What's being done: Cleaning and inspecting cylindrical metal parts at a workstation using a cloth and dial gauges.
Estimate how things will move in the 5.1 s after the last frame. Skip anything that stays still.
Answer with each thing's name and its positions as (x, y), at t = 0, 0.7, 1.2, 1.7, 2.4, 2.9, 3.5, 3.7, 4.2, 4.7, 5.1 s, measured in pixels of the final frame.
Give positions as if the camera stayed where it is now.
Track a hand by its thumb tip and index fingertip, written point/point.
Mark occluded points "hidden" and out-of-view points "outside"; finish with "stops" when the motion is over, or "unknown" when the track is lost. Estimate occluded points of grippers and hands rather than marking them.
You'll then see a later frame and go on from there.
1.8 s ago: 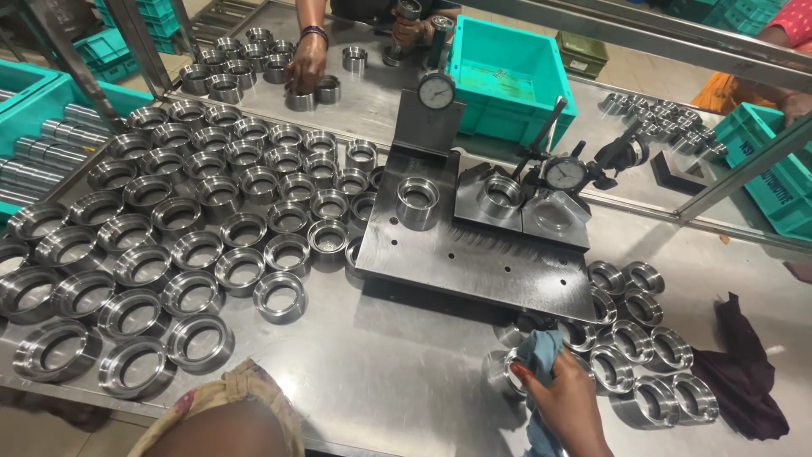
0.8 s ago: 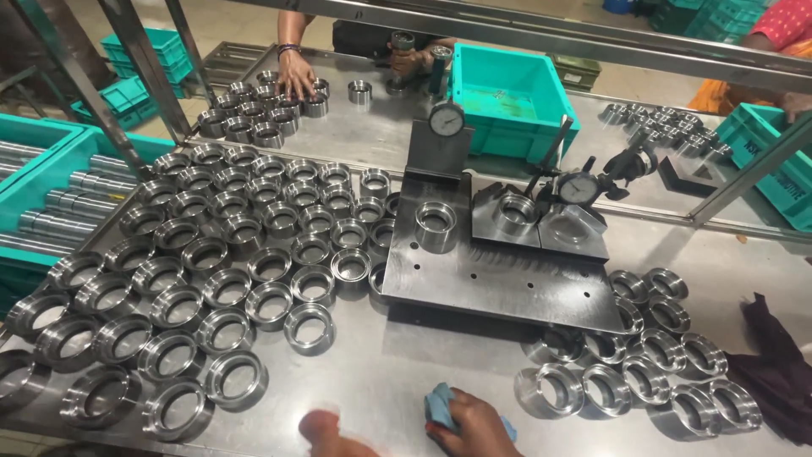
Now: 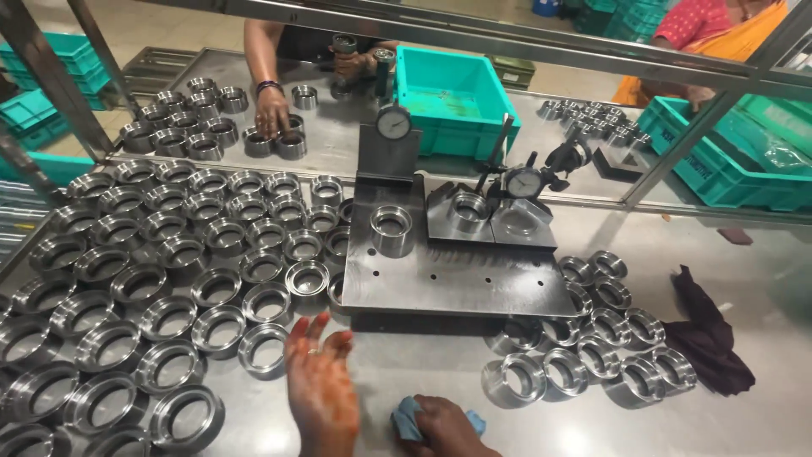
light blue cloth: (410, 418) (504, 340) (502, 340) (503, 338) (502, 340) (504, 341) (504, 338) (504, 340) (502, 341) (498, 354) (547, 386)
left hand: (300, 343)/(310, 314) (355, 339)/(350, 327) (361, 340)/(357, 329) stops
right hand: (412, 443)/(416, 429) (488, 350)/(505, 348) (486, 347)/(504, 346) (490, 345)/(507, 344) (491, 348)/(509, 346) (493, 348)/(512, 348) (494, 347)/(512, 346) (495, 349)/(513, 347) (491, 346)/(511, 351) (494, 366)/(501, 350) (547, 368)/(543, 335)

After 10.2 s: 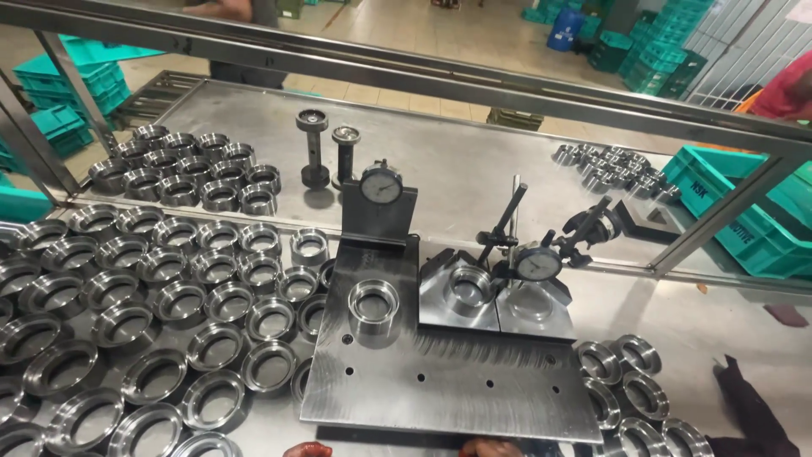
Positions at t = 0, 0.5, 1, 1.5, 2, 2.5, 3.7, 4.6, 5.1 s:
left hand: (326, 439)/(326, 428) (327, 453)/(326, 439) outside/(330, 444) outside/(342, 447) outside/(342, 443) outside/(337, 444) outside/(335, 446) outside/(368, 454) outside
right hand: (464, 452)/(470, 452) outside/(468, 451) outside/(471, 449) outside/(479, 454) outside/(476, 448) outside/(475, 454) outside/(473, 456) outside outside

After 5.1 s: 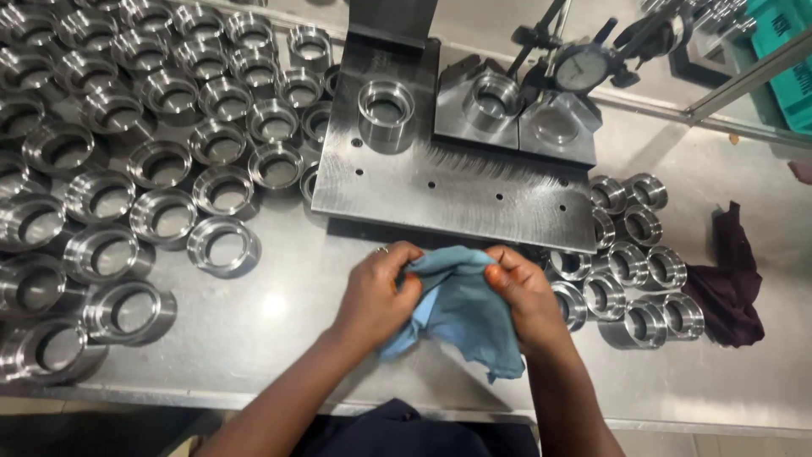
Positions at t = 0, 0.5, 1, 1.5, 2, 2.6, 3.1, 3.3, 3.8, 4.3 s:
light blue cloth: (459, 308) (420, 343) (530, 392) (462, 385) (512, 349) (462, 387) (480, 331) (500, 341) (547, 274) (566, 123)
machined steel ring: (222, 246) (222, 246) (231, 239) (331, 302) (482, 396) (420, 358) (421, 321) (436, 335) (507, 237) (547, 127)
left hand: (411, 276)/(419, 256) (451, 299)/(459, 290) (272, 267)/(229, 254) (469, 408)/(471, 342) (487, 443)/(499, 397) (401, 377)/(442, 325) (394, 305)/(421, 291) (393, 285)/(428, 287) (402, 253)/(414, 246) (350, 231)/(330, 200)
right hand: (488, 272)/(478, 271) (452, 364)/(432, 298) (575, 396)/(506, 349) (458, 391)/(459, 377) (461, 374)/(459, 341) (443, 409)/(460, 357) (441, 360)/(454, 317) (460, 358)/(470, 320) (531, 279)/(534, 246) (562, 141)/(574, 128)

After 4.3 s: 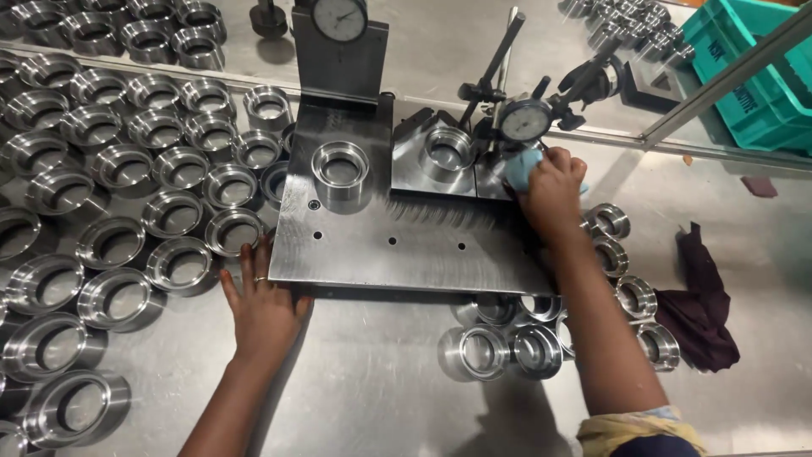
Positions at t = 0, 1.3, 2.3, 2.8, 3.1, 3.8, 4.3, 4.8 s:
light blue cloth: (524, 169) (429, 375) (455, 350) (431, 448) (460, 356) (476, 402) (526, 190) (512, 179)
machined steel ring: (505, 174) (427, 337) (427, 326) stops
machined steel ring: (266, 254) (387, 370) (434, 397) (399, 371) (409, 364) (418, 377) (495, 171) (497, 175)
machined steel ring: (76, 406) (76, 406) (76, 406) (76, 406) (76, 406) (76, 406) (61, 410) (185, 380)
left hand: (309, 300)/(285, 268) (401, 408)/(404, 360) (443, 453)/(452, 400) (355, 375)/(404, 350) (375, 346)/(402, 340) (374, 334)/(431, 330) (101, 381)/(40, 406) (222, 379)/(193, 380)
right hand: (522, 188)/(532, 174) (452, 389)/(452, 377) (419, 377)/(424, 337) (409, 426)/(420, 388) (419, 373)/(429, 334) (427, 439)/(439, 396) (523, 208)/(522, 195) (497, 192)/(512, 183)

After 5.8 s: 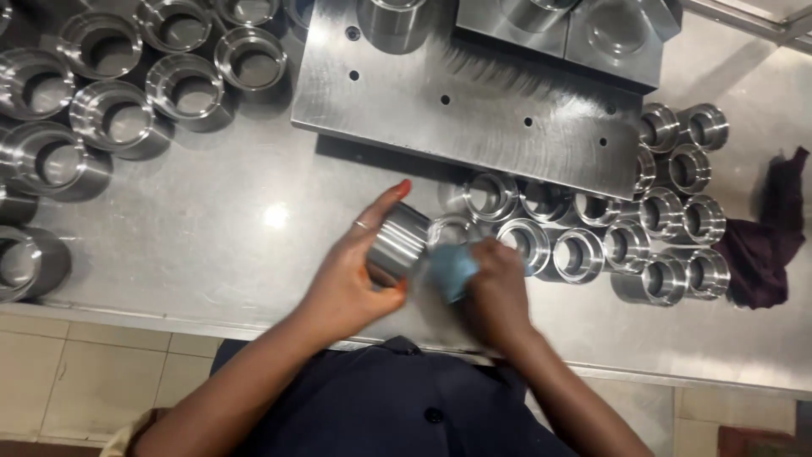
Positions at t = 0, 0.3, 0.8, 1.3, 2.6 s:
light blue cloth: (453, 270) (440, 299) (490, 218) (524, 251) (536, 223)
machined steel ring: (398, 242) (420, 234) (456, 265) (426, 241) (472, 178)
left hand: (406, 283)/(412, 212) (452, 309)/(455, 256) (453, 309)/(450, 280) (432, 279)/(447, 195) (349, 200)/(359, 160)
right hand: (461, 287)/(464, 277) (421, 278)/(424, 243) (436, 256)/(438, 238) (458, 231)/(466, 199) (509, 222)/(525, 182)

